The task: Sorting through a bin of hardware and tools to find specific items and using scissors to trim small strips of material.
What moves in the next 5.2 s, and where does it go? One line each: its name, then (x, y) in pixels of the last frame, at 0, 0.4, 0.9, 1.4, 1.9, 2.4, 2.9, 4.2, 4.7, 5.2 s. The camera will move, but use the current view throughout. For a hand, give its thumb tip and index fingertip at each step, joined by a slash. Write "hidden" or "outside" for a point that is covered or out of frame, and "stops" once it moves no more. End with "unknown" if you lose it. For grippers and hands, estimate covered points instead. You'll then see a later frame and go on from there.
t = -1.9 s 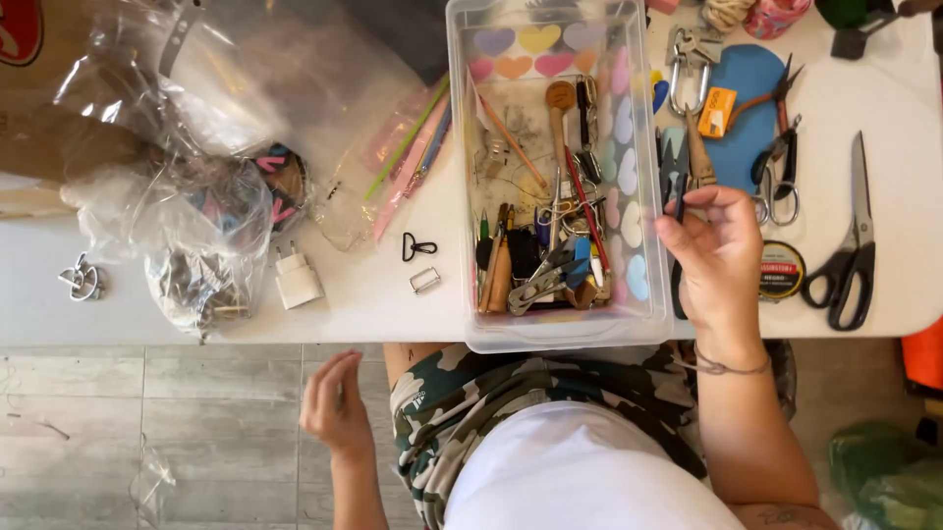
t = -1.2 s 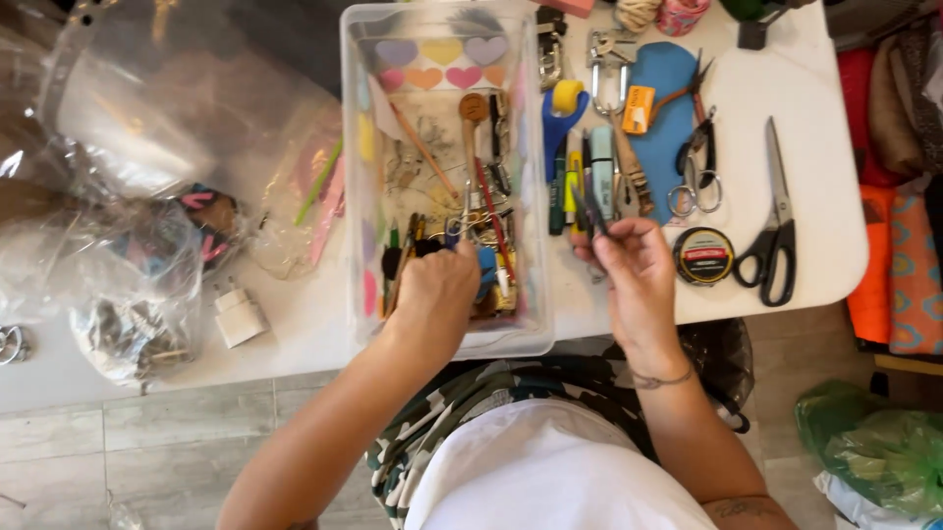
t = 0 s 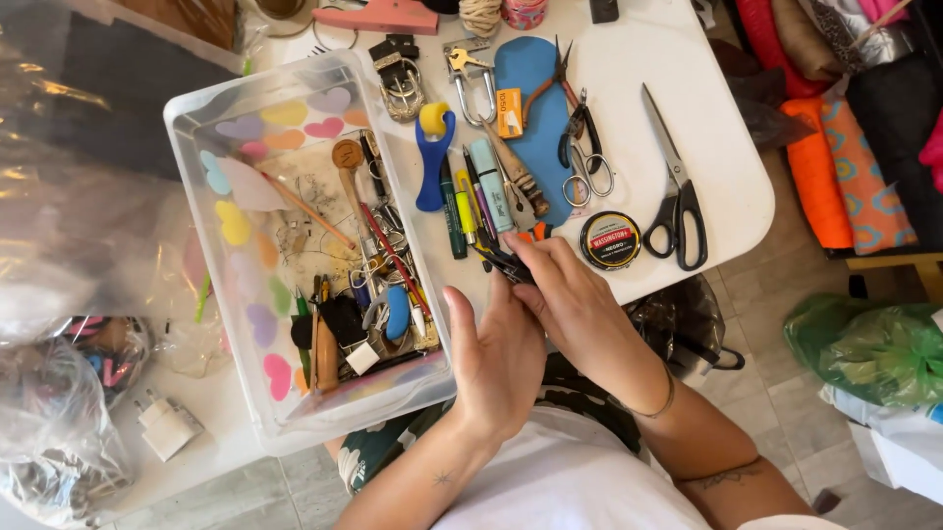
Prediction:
black thread snips: (505, 262) (621, 119) (604, 59) (615, 91) stops
dark grey thread snips: (513, 268) (626, 119) (611, 58) (621, 85) stops
bunch of metal rings and clasps: hidden hidden hidden hidden hidden hidden (407, 209) (357, 362) (277, 409) (266, 396)
left hand: (443, 293)/(522, 236) (546, 431)/(534, 364) (490, 395)/(463, 378) (433, 222)/(416, 193) (369, 190)/(374, 180) (409, 187)/(389, 181) (411, 216)/(394, 204) (383, 386)/(377, 327) (237, 399)/(285, 373) (284, 363)/(263, 340)
right hand: (516, 285)/(505, 236) (622, 137)/(626, 111) (579, 106)/(588, 61) (435, 284)/(457, 207) (472, 273)/(485, 210) (468, 289)/(469, 237) (467, 294)/(456, 262) (363, 318)/(361, 310) (339, 344)/(332, 308) (402, 305)/(391, 280)

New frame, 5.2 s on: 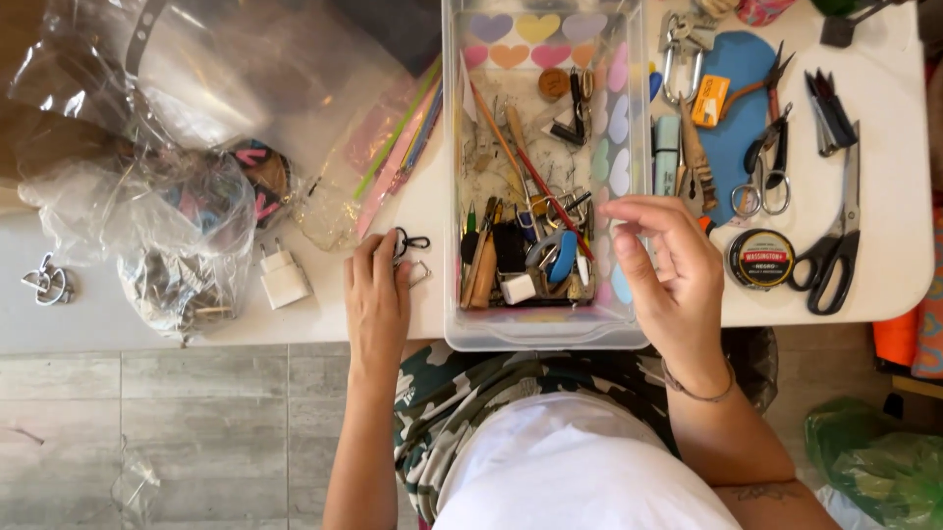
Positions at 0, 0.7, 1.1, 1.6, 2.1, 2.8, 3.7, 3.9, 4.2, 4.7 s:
bunch of metal rings and clasps: (416, 277) (396, 253) stops
silver metal buckle: hidden hidden hidden (587, 193) (576, 228) (571, 237) (583, 267) (571, 268) (450, 269) (386, 258)
left hand: (406, 259)/(393, 231) (565, 205)/(567, 196) (525, 200)/(527, 181) (580, 188)/(567, 170) (569, 246)/(570, 184) (573, 274)/(555, 224) (583, 294)/(581, 242) (569, 281)/(565, 242) (457, 288)/(430, 246) (378, 249)/(366, 227)
right hand: (618, 233)/(608, 206) (645, 222)/(649, 183) (641, 219)/(644, 187) (633, 222)/(654, 173) (601, 260)/(609, 227) (600, 283)/(610, 275) (573, 265)/(591, 229) (567, 263)/(578, 236) (617, 229)/(574, 222) (693, 221)/(647, 226)

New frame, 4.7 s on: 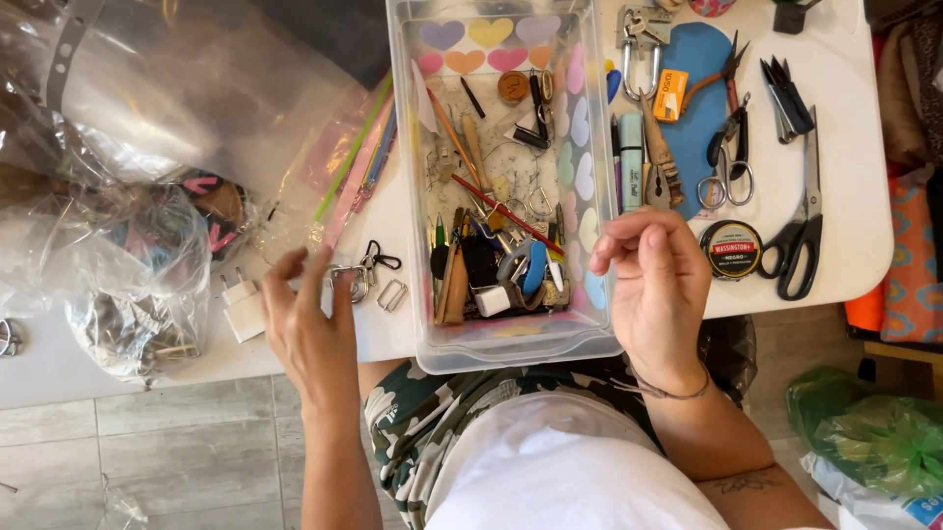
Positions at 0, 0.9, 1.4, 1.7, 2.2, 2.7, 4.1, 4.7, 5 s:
small blue stapler: (533, 268) (544, 219) (615, 255) (602, 280) (579, 257) (662, 143) (609, 102) stops
orange pencil: (452, 132) (452, 132) (452, 132) (452, 132) (452, 132) (452, 132) hidden (436, 164) (453, 156)
left hand: (343, 273)/(328, 252) (519, 211)/(528, 196) (629, 299)/(600, 215) (608, 309)/(587, 240) (585, 330)/(550, 221) (532, 354)/(496, 305) (490, 124)/(480, 101) (413, 103)/(413, 118) (414, 93)/(416, 106)
right hand: (653, 226)/(610, 233) (724, 227)/(687, 221) (605, 293)/(606, 233) (596, 317)/(584, 226) (559, 288)/(590, 236) (646, 158)/(670, 133) (664, 222)/(666, 200) (644, 243)/(640, 225) (651, 251)/(648, 230)

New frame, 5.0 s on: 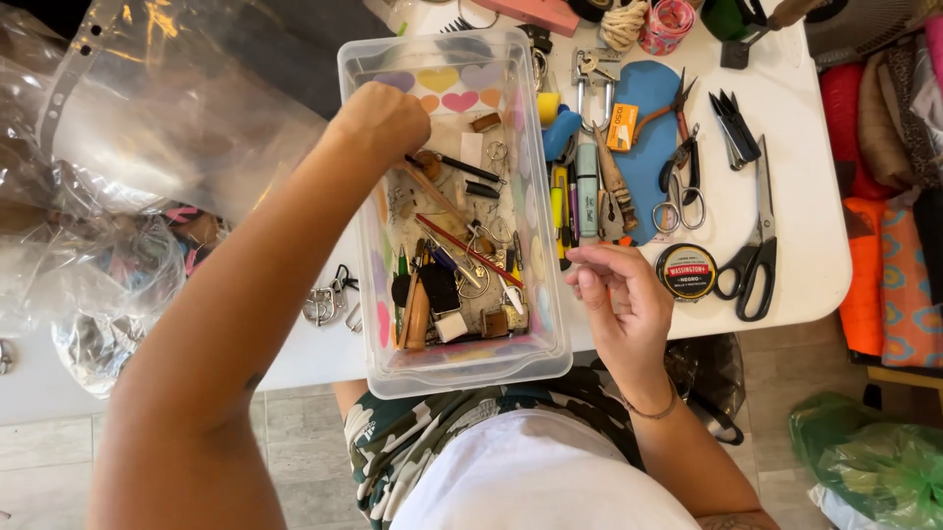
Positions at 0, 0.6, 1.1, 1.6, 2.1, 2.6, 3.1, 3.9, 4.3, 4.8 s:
orange pencil: (427, 185) (500, 234) (566, 288) (681, 213) (565, 211) stops
small black tube cap: hidden hidden (386, 322) (387, 311) (365, 295) (483, 273) (562, 273) (574, 194) (589, 210) (568, 262)
left hand: (387, 129)/(389, 141) (464, 250)/(464, 238) (389, 328)/(382, 322) (389, 323)/(390, 327) (372, 307)/(373, 323) (457, 277)/(444, 268) (418, 258)/(422, 254) (417, 248)/(425, 233) (486, 255)/(499, 256) (507, 272)/(513, 261)
right hand: (587, 274)/(585, 254) (550, 285)/(554, 231) (562, 294)/(557, 280) (667, 233)/(675, 219) (570, 221)/(570, 197) (485, 285)/(486, 272) (575, 275)/(559, 267) (571, 199)/(579, 204) (582, 214)/(587, 211) (585, 264)/(564, 250)

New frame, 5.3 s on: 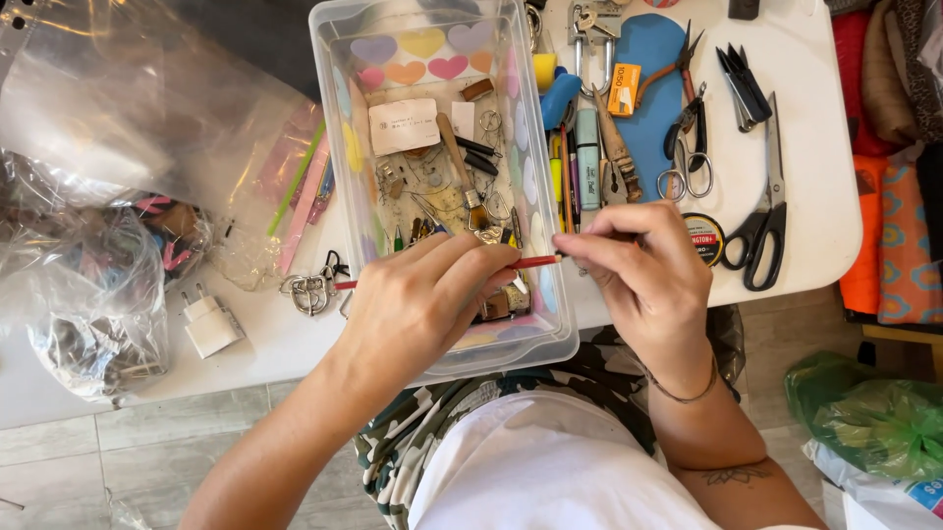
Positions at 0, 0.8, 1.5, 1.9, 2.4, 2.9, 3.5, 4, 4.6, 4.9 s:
small black tube cap: (566, 256) (559, 267) (554, 291) (549, 302) (601, 252) (640, 213) hidden hidden hidden hidden
thin red paintbrush: (449, 274) (450, 289) (450, 304) (452, 312) (611, 222) (619, 152) (576, 164) stops
black strap with metal slider: (444, 265) (444, 265) (444, 265) (444, 265) (444, 265) (444, 265) (457, 255) (504, 249) (539, 287) (538, 285)
left hand: (510, 268)/(512, 262) (502, 283)/(506, 276) (513, 304)/(521, 294) (506, 306)/(508, 300) (476, 273)/(438, 266) (420, 248)/(418, 236) (443, 274)/(449, 245) (462, 258)/(470, 262) (540, 332)/(518, 253) (530, 320)/(505, 262)
right hand: (571, 240)/(555, 236) (564, 258)/(552, 251) (555, 286)/(547, 285) (553, 299)/(545, 293) (626, 236)/(618, 222) (629, 187)/(627, 183) (575, 224)/(593, 190) (515, 262)/(516, 232) (537, 267)/(538, 270) (584, 248)/(572, 257)

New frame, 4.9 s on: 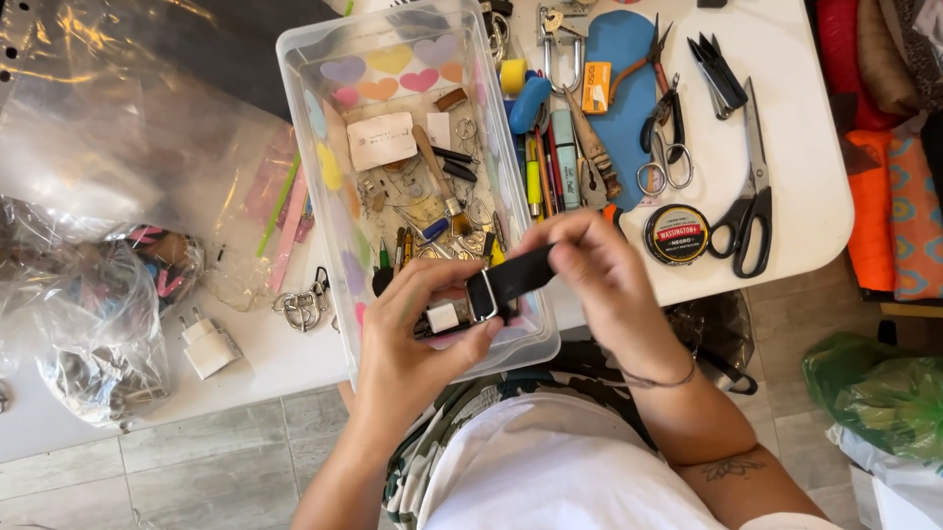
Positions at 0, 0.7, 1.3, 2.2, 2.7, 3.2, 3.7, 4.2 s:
black strap with metal slider: (489, 291) (444, 307) (437, 313) (750, 303) (734, 264) (759, 220) (749, 231) (826, 224)
loose black webbing strip: (533, 266) (549, 256) (544, 293) hidden hidden hidden hidden hidden
large black-handled scissors: (754, 191) (754, 191) (754, 191) (774, 191) (768, 220) (733, 300) (709, 332) (696, 325)
left hand: (506, 324)/(479, 267) (474, 344)/(450, 281) (461, 345)/(431, 282) (669, 340)/(662, 316) (644, 290)/(644, 275) (652, 249)/(654, 241) (654, 259)/(649, 257) (715, 284)/(680, 222)
right hand: (553, 249)/(545, 259) (513, 277)/(495, 237) (490, 315)/(484, 289) (735, 227)/(761, 229) (732, 269)/(752, 267) (700, 369)/(697, 355) (708, 429)/(680, 385) (687, 417)/(684, 390)

